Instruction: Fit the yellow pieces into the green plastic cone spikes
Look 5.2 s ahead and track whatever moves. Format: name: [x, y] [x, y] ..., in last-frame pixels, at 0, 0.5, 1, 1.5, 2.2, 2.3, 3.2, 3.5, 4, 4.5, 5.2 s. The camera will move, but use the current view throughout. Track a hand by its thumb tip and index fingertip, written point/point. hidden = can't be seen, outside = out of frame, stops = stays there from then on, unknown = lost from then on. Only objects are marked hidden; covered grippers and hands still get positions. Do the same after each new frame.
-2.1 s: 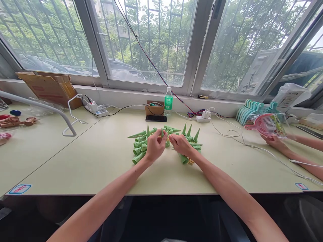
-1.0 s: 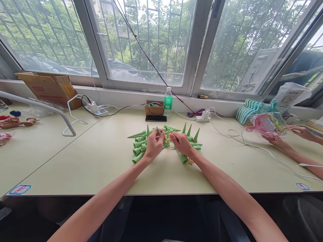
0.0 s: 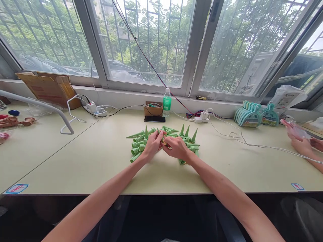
green plastic cone spike: [160, 133] [161, 133] [161, 133] [161, 133] [165, 136] [165, 139] [164, 143] [164, 142] [165, 138] [166, 138] hidden
left hand: [165, 132]/[166, 134] [167, 133]/[166, 136] [167, 133]/[167, 137] [167, 134]/[166, 138] [170, 139]/[166, 142] [170, 140]/[167, 144] [170, 142]/[167, 145] [170, 142]/[168, 142] [169, 137]/[165, 137] [175, 150]/[170, 156] [171, 144]/[168, 150]
right hand: [164, 143]/[167, 147] [164, 146]/[168, 148] [165, 145]/[169, 149] [165, 145]/[168, 149] [175, 131]/[181, 138] [175, 131]/[181, 138] [177, 133]/[176, 135] [177, 134]/[177, 136] [175, 137]/[176, 138] [176, 145]/[176, 144] [175, 147]/[172, 147]

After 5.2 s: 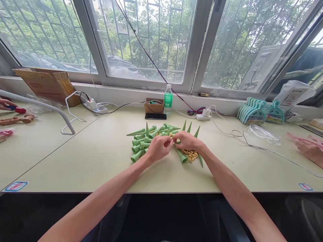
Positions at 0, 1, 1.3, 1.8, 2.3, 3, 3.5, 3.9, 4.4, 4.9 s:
green plastic cone spike: hidden [178, 138] [178, 138] [174, 138] [174, 137] [172, 137] stops
right hand: [177, 145]/[174, 145] [175, 130]/[174, 130] [176, 128]/[176, 127] [174, 130]/[175, 132] [180, 124]/[178, 128] [178, 136]/[177, 136] [176, 142]/[178, 141] [178, 141]/[177, 142] [177, 141]/[178, 143] [177, 138]/[179, 142]

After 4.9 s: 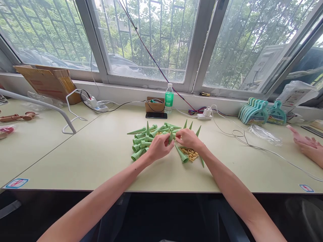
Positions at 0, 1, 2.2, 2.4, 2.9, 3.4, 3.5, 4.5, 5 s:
green plastic cone spike: [171, 137] [170, 136] [165, 131] [164, 131] [163, 130] [165, 132] [165, 133] [168, 133] [171, 132]
small yellow piece: [176, 137] [175, 134] [173, 131] [173, 131] [172, 130] [171, 132] [171, 132] hidden hidden
left hand: [173, 141]/[168, 145] [175, 139]/[174, 138] [173, 133]/[172, 134] [172, 133]/[172, 134] [172, 132]/[170, 134] [172, 133]/[172, 135] [173, 134]/[172, 136] [171, 136]/[170, 132] [167, 128]/[168, 127]
right hand: [177, 138]/[179, 142] [176, 129]/[177, 132] [177, 128]/[177, 132] [176, 129]/[177, 133] [174, 130]/[174, 132] [173, 130]/[176, 135] [173, 130]/[176, 136] [173, 131]/[181, 138] [177, 129]/[178, 135]

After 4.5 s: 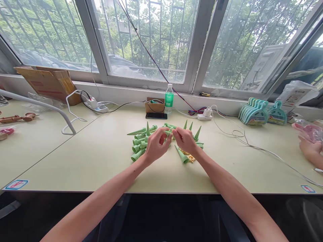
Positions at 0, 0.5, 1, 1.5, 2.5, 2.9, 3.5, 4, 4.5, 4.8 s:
green plastic cone spike: [169, 133] [171, 132] [171, 133] [171, 134] [172, 132] [172, 135] [170, 129] [173, 132] [175, 131] [174, 133]
left hand: [171, 137]/[170, 133] [167, 129]/[168, 127] [174, 137]/[171, 133] [175, 137]/[171, 133] [166, 128]/[172, 147] [169, 131]/[172, 145] [173, 135]/[173, 134] [173, 137]/[175, 133] [171, 133]/[169, 134] [170, 130]/[170, 147]
right hand: [174, 131]/[181, 139] [177, 129]/[179, 136] [177, 130]/[181, 138] [177, 129]/[180, 138] [180, 131]/[179, 137] [180, 131]/[178, 137] [178, 129]/[181, 137] [177, 128]/[180, 137] [182, 126]/[184, 135] [180, 128]/[182, 136]

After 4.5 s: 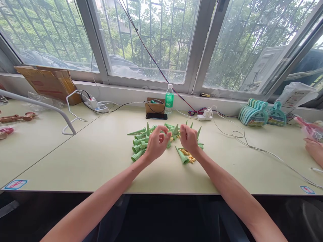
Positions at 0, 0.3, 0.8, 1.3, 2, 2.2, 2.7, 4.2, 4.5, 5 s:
green plastic cone spike: [175, 131] [174, 134] [175, 138] [172, 133] [172, 136] [170, 135] [170, 133] [171, 130] [172, 130] [171, 135]
left hand: [172, 134]/[169, 134] [170, 130]/[170, 148] [174, 134]/[171, 145] [176, 139]/[171, 140] [171, 140]/[173, 137] [169, 138]/[172, 134] [168, 130]/[165, 131] [170, 134]/[174, 129] [165, 127]/[166, 134] [169, 130]/[166, 143]
right hand: [182, 126]/[184, 135] [180, 128]/[182, 137] [178, 130]/[180, 138] [177, 130]/[180, 138] [175, 131]/[178, 139] [175, 131]/[178, 140] [176, 130]/[177, 136] [175, 130]/[179, 137] [178, 128]/[178, 134] [175, 130]/[176, 136]

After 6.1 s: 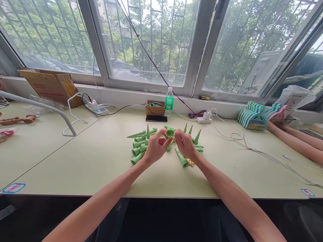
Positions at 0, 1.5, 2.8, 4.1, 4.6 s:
left hand: [173, 138]/[171, 135] [171, 135]/[165, 142] [170, 131]/[169, 138] [174, 142]/[170, 139] [173, 138]/[167, 130]

